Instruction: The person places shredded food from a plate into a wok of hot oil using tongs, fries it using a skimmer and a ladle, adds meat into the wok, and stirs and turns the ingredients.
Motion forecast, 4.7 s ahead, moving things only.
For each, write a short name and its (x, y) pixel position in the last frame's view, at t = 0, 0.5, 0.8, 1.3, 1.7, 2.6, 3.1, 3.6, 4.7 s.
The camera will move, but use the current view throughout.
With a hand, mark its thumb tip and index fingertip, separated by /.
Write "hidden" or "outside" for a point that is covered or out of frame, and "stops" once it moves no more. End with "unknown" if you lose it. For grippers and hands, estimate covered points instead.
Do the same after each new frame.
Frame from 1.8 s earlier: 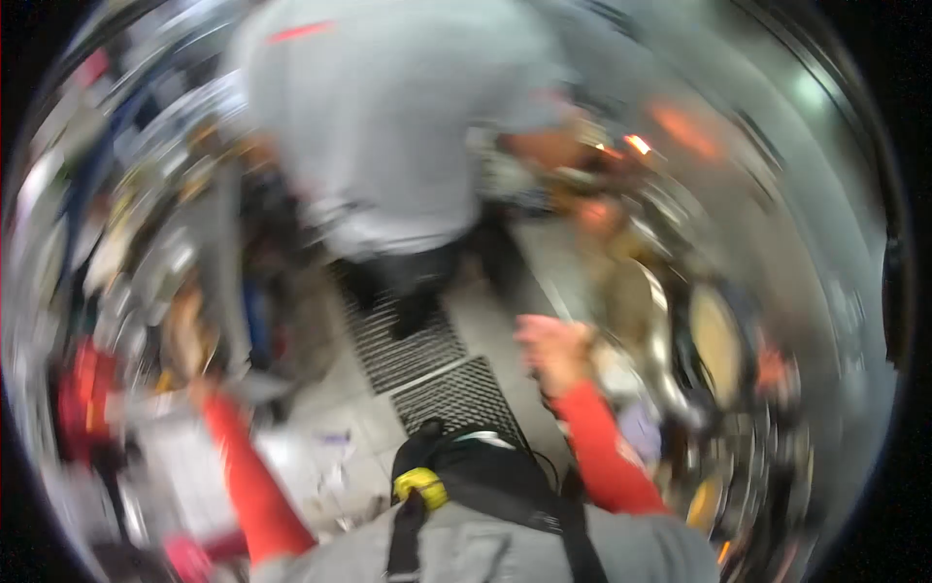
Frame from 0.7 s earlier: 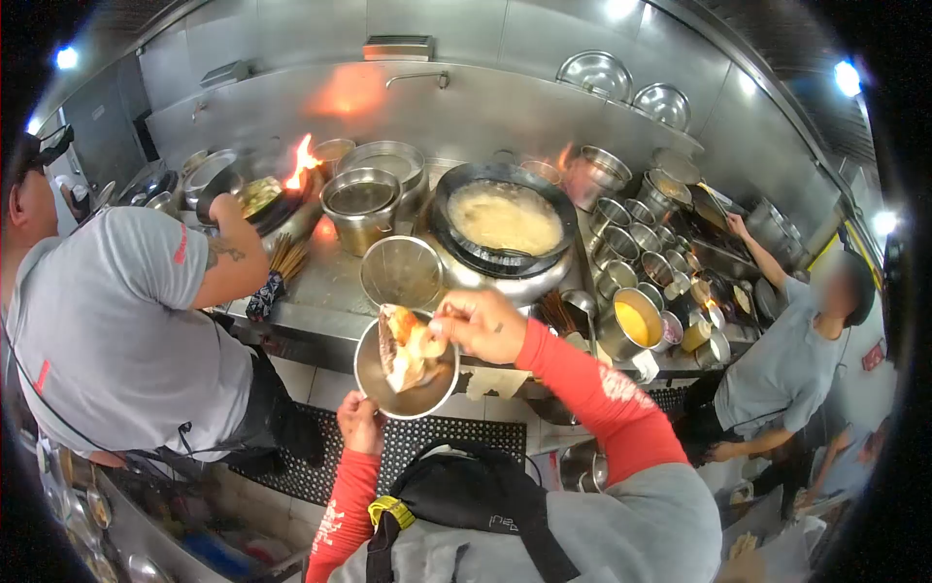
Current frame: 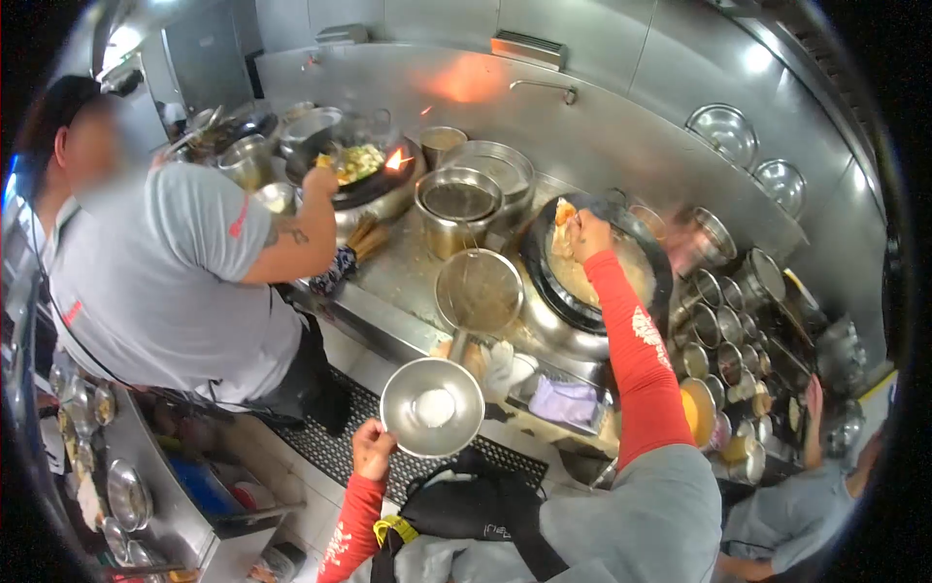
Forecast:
small steel bowl: (431, 408) (357, 431) (314, 458) (315, 472) (338, 470) (289, 525) (181, 522) (119, 508) (128, 495)
flat mesh skimmer with metal handle: (460, 197) (460, 197) (459, 197) (521, 179) (581, 238) (575, 252) stops
left hand: (392, 432)/(388, 436) (336, 464)/(333, 468) (290, 495)/(285, 499) (281, 503)/(276, 507) (309, 508)/(304, 511) (294, 576)/(293, 574) (192, 566)/(192, 568) (133, 545)/(132, 541) (314, 502)/(317, 498)
right hand: (571, 221)/(577, 223) (506, 289)/(508, 290) (480, 236)/(497, 238) (512, 276)/(518, 258) (605, 322)/(606, 306) (484, 414)/(483, 393) (299, 535)/(293, 519) (229, 551)/(220, 539) (524, 500)/(529, 501)

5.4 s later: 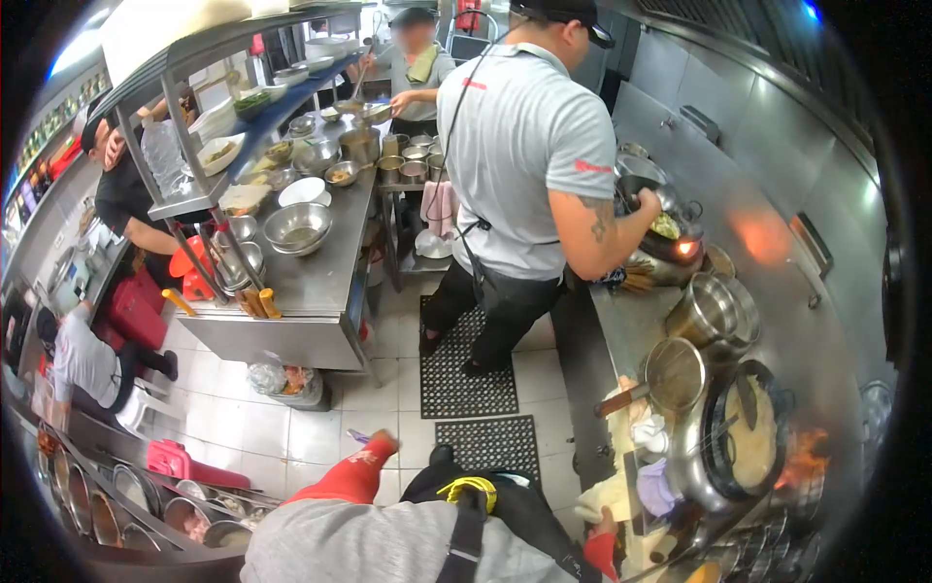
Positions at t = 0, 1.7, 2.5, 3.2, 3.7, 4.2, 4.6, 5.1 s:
left hand: (402, 439)/(392, 440) (410, 456)/(409, 456) (405, 459)/(400, 460) (392, 459)/(388, 462) (375, 399)/(371, 403) (366, 425)/(362, 428) (416, 411)/(416, 412) (480, 405)/(480, 401)
right hand: (606, 508)/(606, 508) (594, 515)/(590, 520) (587, 513)/(587, 509) (573, 507)/(575, 506) (577, 488)/(572, 486) (572, 502)/(573, 501) (553, 528)/(550, 533) outside/(680, 582)

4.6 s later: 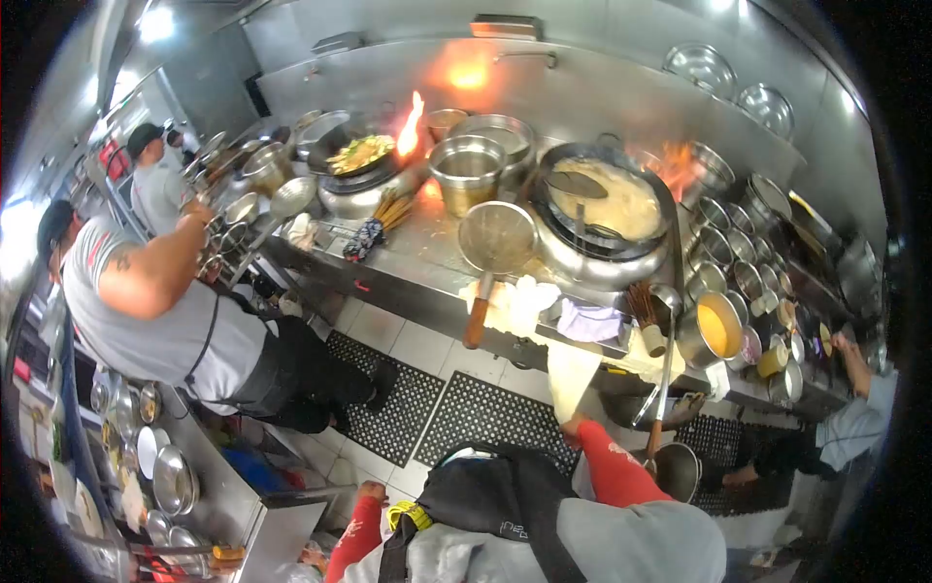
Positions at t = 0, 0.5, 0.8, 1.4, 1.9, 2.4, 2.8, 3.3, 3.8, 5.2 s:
left hand: (382, 487)/(384, 486) (406, 430)/(404, 426) (434, 387)/(428, 389) (436, 385)/(431, 385) (427, 408)/(421, 410) (504, 410)/(497, 411) (525, 414)/(518, 413) (525, 411)/(518, 410) (521, 410)/(514, 409) (476, 383)/(470, 386)
right hand: (564, 428)/(567, 432) (699, 380)/(698, 369) (708, 440)/(699, 442) (579, 458)/(566, 468) (671, 422)/(655, 435) unknown

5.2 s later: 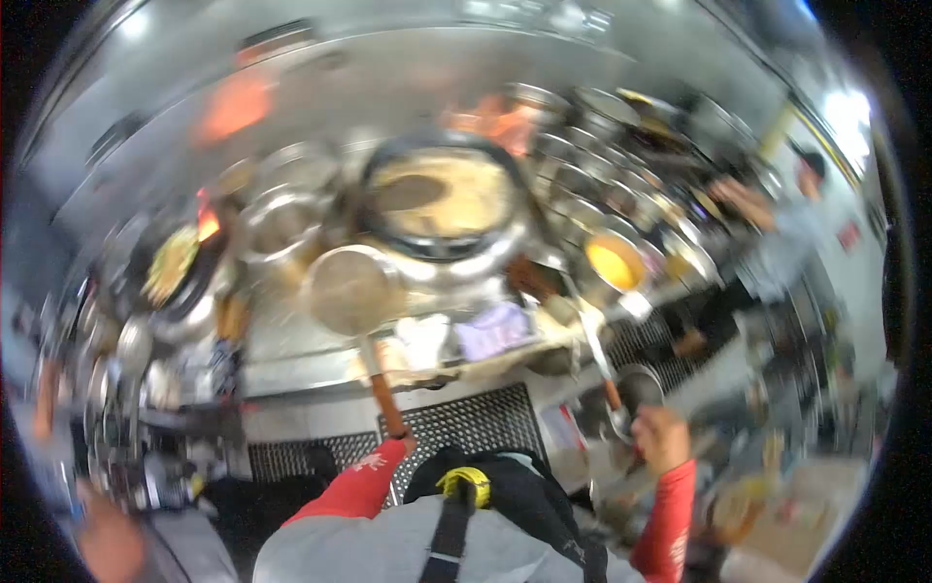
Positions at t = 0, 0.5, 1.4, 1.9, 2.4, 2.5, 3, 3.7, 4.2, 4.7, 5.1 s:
left hand: (414, 437)/(409, 442) (392, 500)/(385, 501) (429, 508)/(425, 511) (439, 503)/(431, 504) (438, 496)/(431, 497) (439, 496)/(431, 497) (435, 496)/(427, 497) (437, 501)/(431, 502) (441, 494)/(435, 496) (436, 514)/(434, 512) (452, 505)/(443, 508)
right hand: (642, 427)/(645, 416) (586, 449)/(588, 444) (585, 436)/(582, 430) (581, 441)/(581, 438) (572, 445)/(575, 447) (569, 453)/(570, 447) (641, 538)/(615, 534) (636, 542)/(609, 564) (645, 518)/(624, 510) (609, 414)/(599, 406) (588, 420)/(582, 411)

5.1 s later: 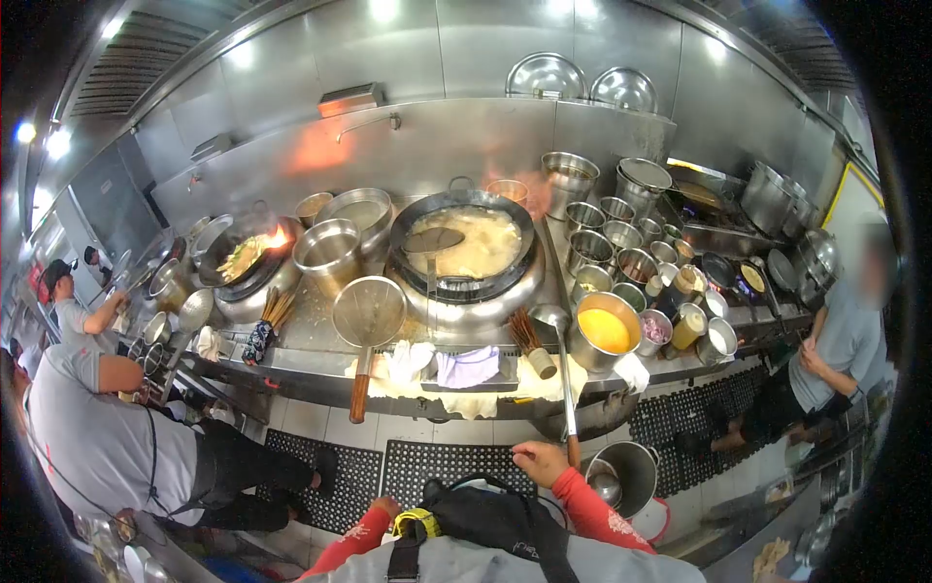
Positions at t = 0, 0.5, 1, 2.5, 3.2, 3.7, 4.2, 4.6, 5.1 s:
flat mesh skimmer with metal handle: (433, 242) (433, 242) (432, 243) (407, 224) (404, 237) (416, 216) (422, 236) (426, 238) (432, 236)
long steel ladle with wooden grip: (565, 379) (565, 379) (565, 375) (525, 297) (483, 277) (500, 292) (509, 299) (518, 284) (502, 261)
left hand: (400, 517)/(392, 517) (400, 507)/(396, 509) (433, 337)/(428, 332) (403, 263)/(398, 269) (381, 279)/(388, 281) (394, 261)/(392, 262) (404, 262)/(410, 265) (405, 261)/(412, 260) (416, 268)/(423, 265)
right hand: (517, 459)/(516, 450) (516, 457)/(516, 449) (570, 425)/(574, 415) (553, 385)/(561, 354) (520, 328)/(514, 301) (543, 350)/(537, 324) (550, 359)/(543, 330) (548, 357)/(550, 328) (512, 321)/(519, 302)

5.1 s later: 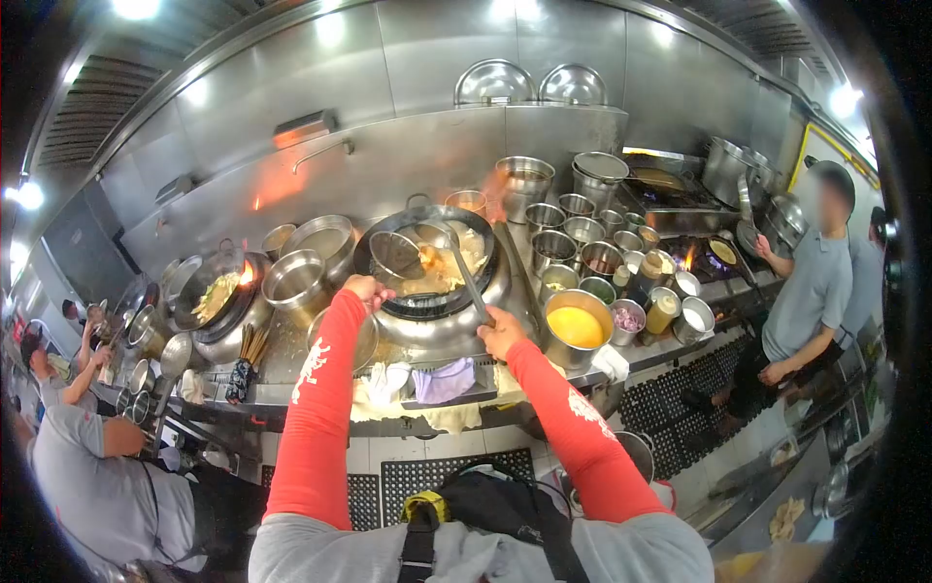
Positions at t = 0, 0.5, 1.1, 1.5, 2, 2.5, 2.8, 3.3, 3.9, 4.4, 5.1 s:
orange and white piece of seafood meat: (427, 259) (411, 270) (416, 273) (429, 259) (423, 262) (420, 263) (426, 260) (431, 257) (413, 263) stops
flat mesh skimmer with metal handle: (395, 257) (394, 269) (386, 277) (393, 267) (382, 259) (389, 247) (395, 239) (389, 242) (387, 257) (390, 263) (385, 274)
long steel ladle with wooden grip: (465, 273) (432, 289) (441, 286) (449, 265) (453, 266) (446, 274) (462, 275) (472, 270) (473, 277) (469, 284) (462, 274)
left hand: (379, 290)/(386, 287) (385, 292)/(395, 288) (368, 312)/(374, 308) (380, 307)/(382, 305) (384, 301)/(392, 300) (393, 289)/(401, 293) (392, 282)/(398, 286) (406, 286)/(410, 296) (392, 292)/(398, 287) (383, 293)/(389, 290) (369, 310)/(376, 306)
right hand: (479, 331)/(484, 311) (458, 348)/(459, 323) (469, 351)/(471, 325) (461, 316)/(468, 298) (463, 313)/(471, 299) (461, 332)/(469, 305) (508, 337)/(498, 312) (513, 336)/(507, 307) (515, 339)/(510, 313) (512, 342)/(503, 318) (476, 333)/(480, 315)

